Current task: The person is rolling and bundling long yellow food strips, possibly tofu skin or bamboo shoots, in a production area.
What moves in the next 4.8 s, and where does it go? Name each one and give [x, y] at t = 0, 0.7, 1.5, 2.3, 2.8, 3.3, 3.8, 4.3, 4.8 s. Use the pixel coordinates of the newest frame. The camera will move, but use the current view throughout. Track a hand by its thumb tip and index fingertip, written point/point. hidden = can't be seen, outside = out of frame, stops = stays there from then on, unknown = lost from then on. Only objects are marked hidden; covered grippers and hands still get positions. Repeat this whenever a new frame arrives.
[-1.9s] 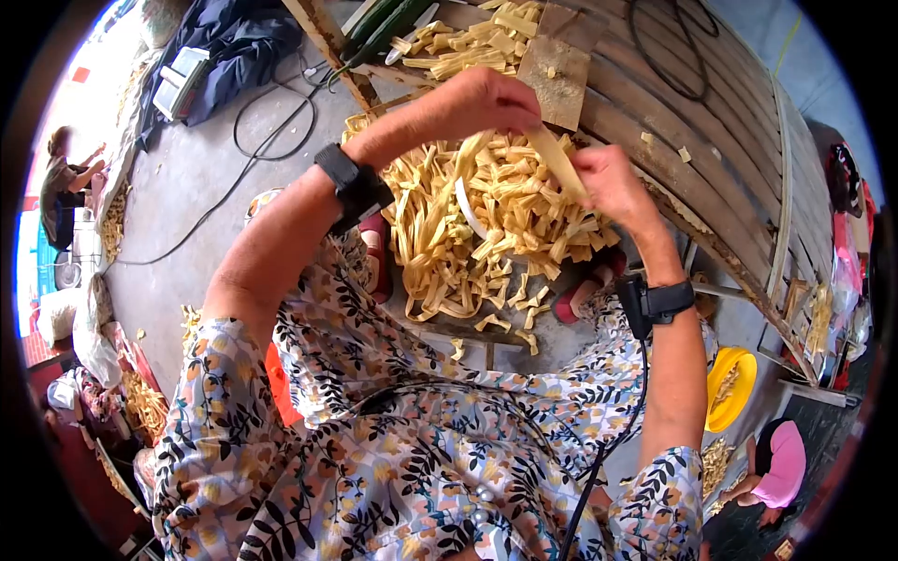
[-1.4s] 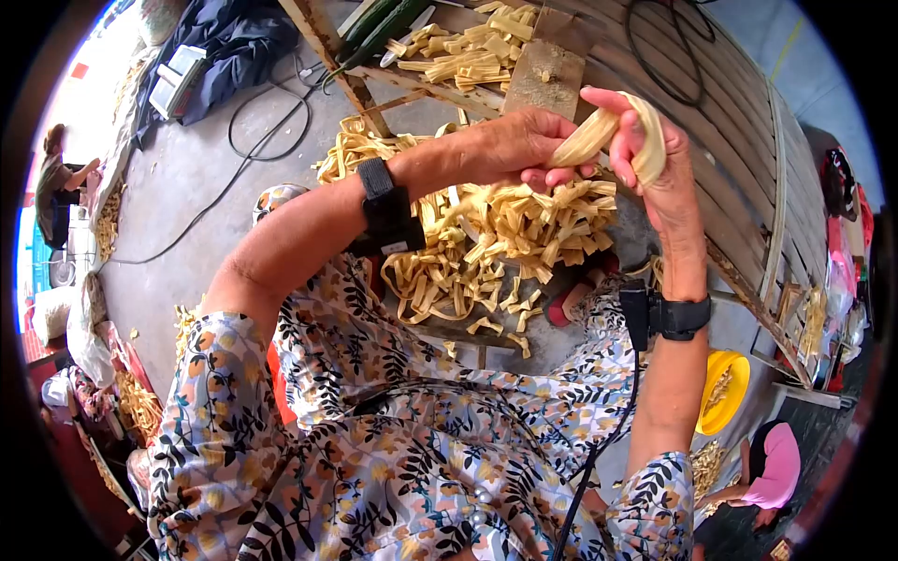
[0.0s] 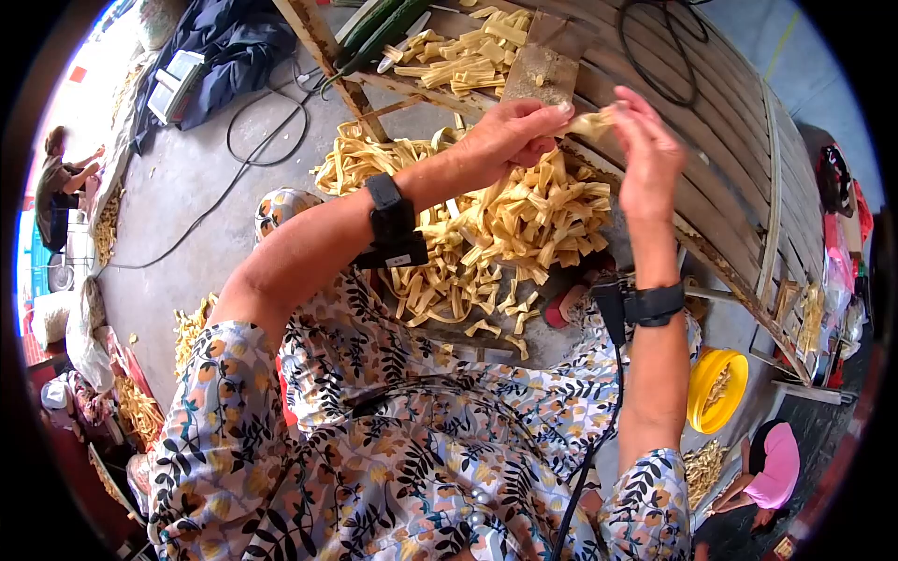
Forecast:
long yellow tofu skin strip: [586, 125] [571, 122] [557, 44] [559, 133] [556, 154] [596, 136] [563, 144] [562, 142] [568, 128]
left hand: [564, 115]/[569, 132] [544, 119]/[549, 143] [526, 42]/[521, 43] [539, 136]/[538, 133] [517, 136]/[521, 137] [555, 118]/[570, 135] [556, 142]/[566, 162] [559, 138]/[552, 143] [554, 113]/[555, 134]
right hand: [612, 115]/[606, 110] [574, 122]/[570, 119] [585, 52]/[581, 62] [583, 136]/[576, 130] [579, 161]/[575, 169] [569, 170]/[542, 130] [555, 155]/[555, 128] [554, 146]/[551, 145] [615, 114]/[608, 103]

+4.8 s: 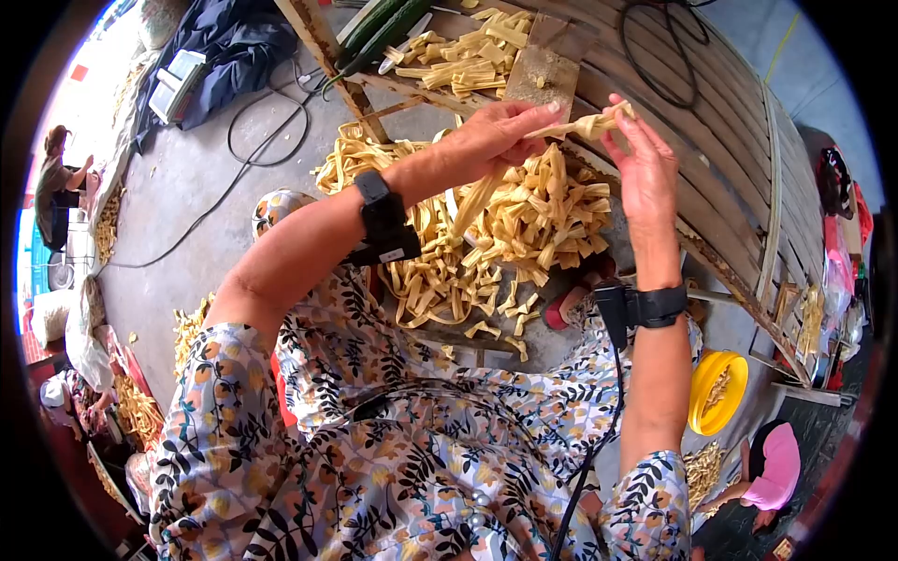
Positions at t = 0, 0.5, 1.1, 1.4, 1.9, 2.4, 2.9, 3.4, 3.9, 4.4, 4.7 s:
long yellow tofu skin strip: [568, 129] [565, 132] [556, 55] [553, 46] [542, 50] [572, 153] [568, 124] [572, 140] [561, 139] [588, 129] [571, 137]
left hand: [555, 113]/[555, 135] [543, 131]/[549, 151] [522, 51]/[519, 57] [523, 42]/[520, 46] [525, 58]/[530, 68] [558, 151]/[565, 137] [536, 130]/[546, 156] [552, 138]/[564, 157] [559, 146]/[550, 128] [566, 127]/[573, 147] [550, 136]/[558, 165]
right hand: [616, 115]/[608, 104] [572, 131]/[566, 123] [591, 59]/[586, 64] [585, 53]/[581, 58] [609, 82]/[603, 97] [575, 128]/[568, 131] [567, 147]/[545, 124] [554, 146]/[561, 119] [552, 145]/[549, 143] [634, 112]/[629, 103] [590, 125]/[582, 122]

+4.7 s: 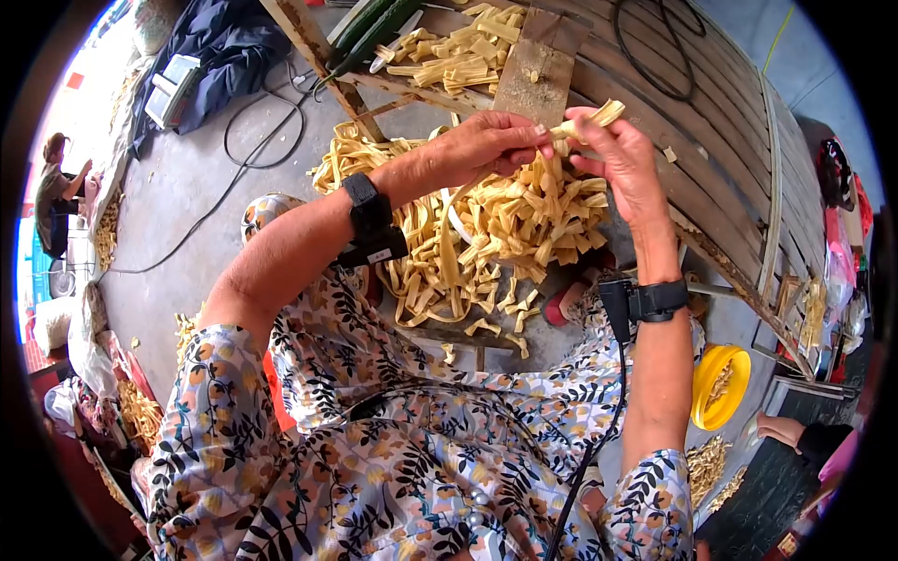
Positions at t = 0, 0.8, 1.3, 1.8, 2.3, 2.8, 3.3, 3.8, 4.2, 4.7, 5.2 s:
long yellow tofu skin strip: [564, 130] [570, 109] [556, 88] [550, 41] [554, 40] [535, 46] [558, 117] [557, 136] [522, 181] [512, 172] [514, 137]
left hand: [543, 131]/[552, 160] [532, 105]/[534, 128] [529, 93]/[526, 114] [521, 37]/[517, 53] [528, 35]/[522, 49] [525, 50]/[527, 63] [545, 129]/[542, 140] [523, 121]/[549, 175] [526, 202]/[530, 216] [496, 158]/[520, 133] [502, 141]/[507, 123]
right hand: [583, 118]/[576, 115] [607, 94]/[591, 105] [582, 83]/[577, 81] [591, 46]/[589, 48] [594, 47]/[593, 51] [598, 74]/[591, 86] [596, 116]/[588, 111] [565, 138]/[560, 119] [521, 149]/[518, 149] [527, 144]/[508, 166] [528, 142]/[515, 136]

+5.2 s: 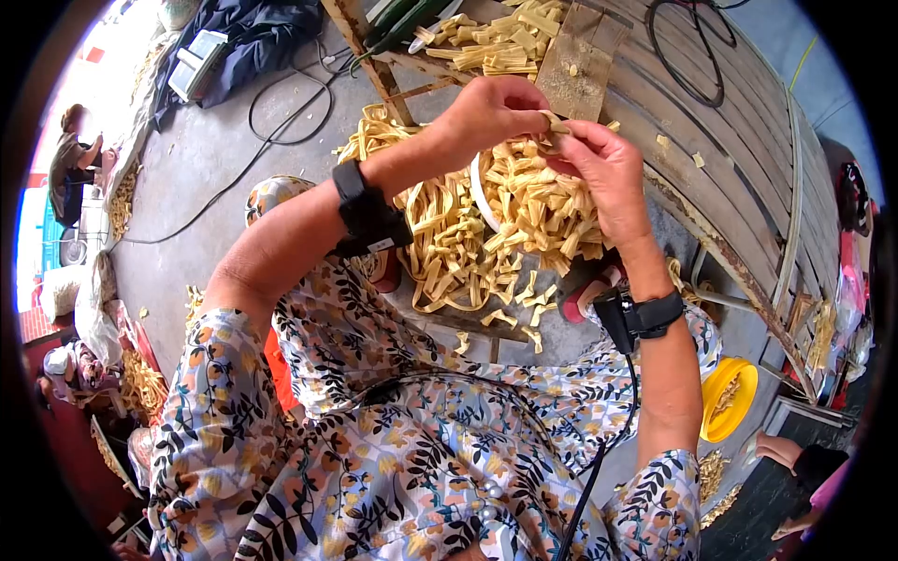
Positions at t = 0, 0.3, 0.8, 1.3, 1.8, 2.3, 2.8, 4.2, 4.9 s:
long yellow tofu skin strip: [554, 126] [565, 134] [561, 128] [542, 97] [554, 105] [595, 42] [591, 49] hidden hidden
left hand: [542, 129]/[547, 112] [544, 136]/[553, 114] [543, 109]/[523, 134] [523, 69]/[531, 94] [544, 79]/[539, 97] [568, 23]/[570, 31] [566, 28]/[564, 37] [531, 164]/[522, 166] [439, 216]/[442, 217]
right hand: [569, 132]/[555, 125] [584, 129]/[559, 123] [578, 135]/[561, 147] [566, 142]/[555, 141] [581, 132]/[577, 139] [629, 59]/[620, 64] [621, 68]/[618, 74] [615, 156]/[613, 145] [589, 173]/[590, 167]

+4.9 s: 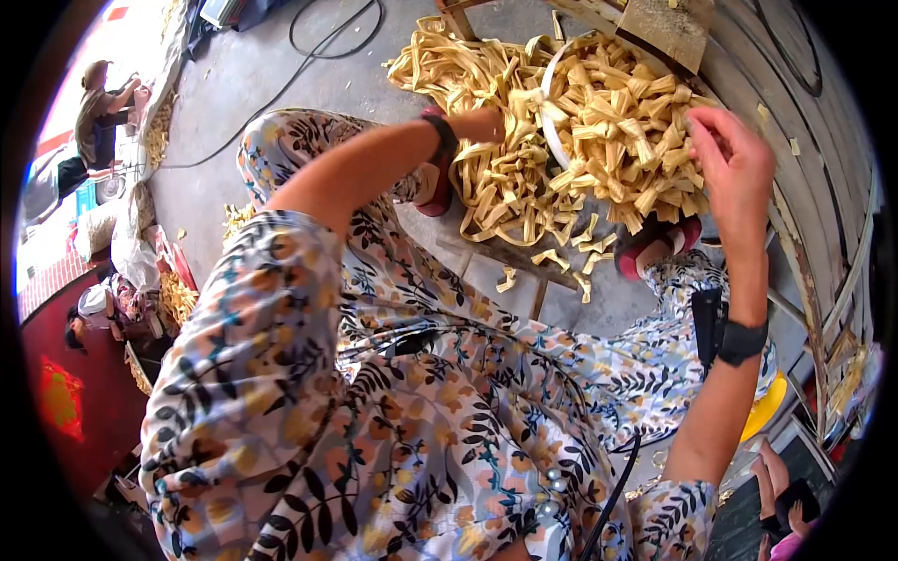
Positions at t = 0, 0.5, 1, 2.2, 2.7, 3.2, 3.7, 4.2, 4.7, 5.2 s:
long yellow tofu skin strip: hidden [496, 156] [515, 76] [649, 123] [648, 96] [677, 91] [674, 91] [663, 91] [693, 94] [700, 102]
left hand: [500, 139]/[503, 140] [530, 134]/[528, 132] outside [638, 149]/[637, 128] [607, 74]/[594, 70] [647, 94]/[649, 130] [651, 78]/[661, 96] [667, 99]/[646, 83] [671, 85]/[668, 122] [671, 104]/[661, 128]
right hand: [694, 125]/[695, 118] [658, 125]/[654, 117] [582, 252]/[567, 247] [662, 137]/[649, 144] [687, 107]/[681, 115] [673, 108]/[636, 70] [664, 99]/[677, 65] [653, 103]/[658, 96] [739, 93]/[733, 87] [743, 87]/[737, 83]

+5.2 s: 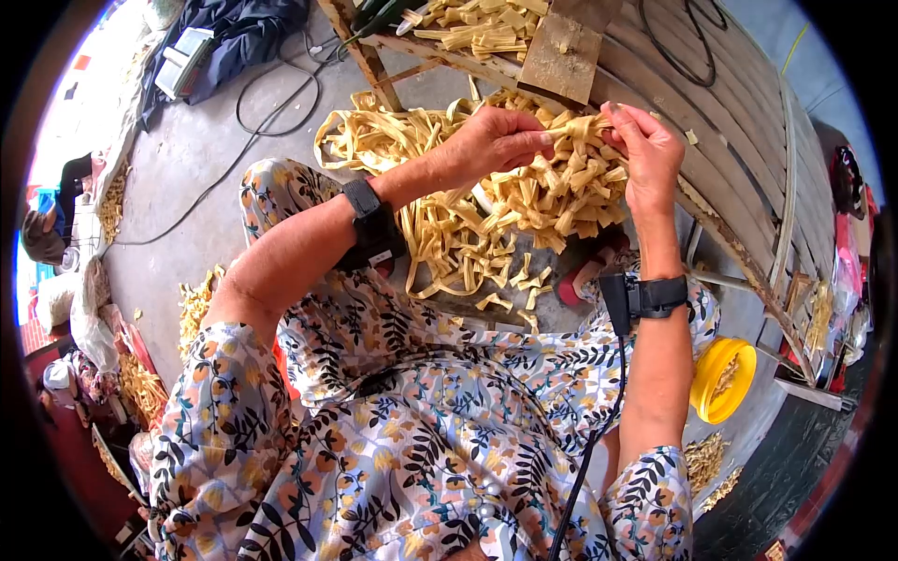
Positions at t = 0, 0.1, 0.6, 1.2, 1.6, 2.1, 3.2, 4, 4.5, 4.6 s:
long yellow tofu skin strip: [578, 129] [580, 130] [577, 119] [586, 47] [580, 40] [591, 10] [580, 125] [567, 111] [573, 94] [571, 99]
left hand: [552, 137]/[550, 158] [550, 136]/[549, 158] [542, 123]/[544, 151] [550, 41]/[540, 63] [541, 31]/[534, 54] outside/[547, 12] [573, 120]/[570, 111] [564, 114]/[574, 144] [564, 79]/[571, 93] [574, 79]/[574, 86]
right hand: [613, 106]/[610, 104] [614, 108]/[612, 104] [574, 121]/[572, 117] [648, 42]/[623, 50] [639, 36]/[619, 45] [635, 20]/[629, 27] [580, 107]/[572, 108] [565, 118]/[557, 97] [563, 92]/[566, 102] [562, 99]/[564, 106]

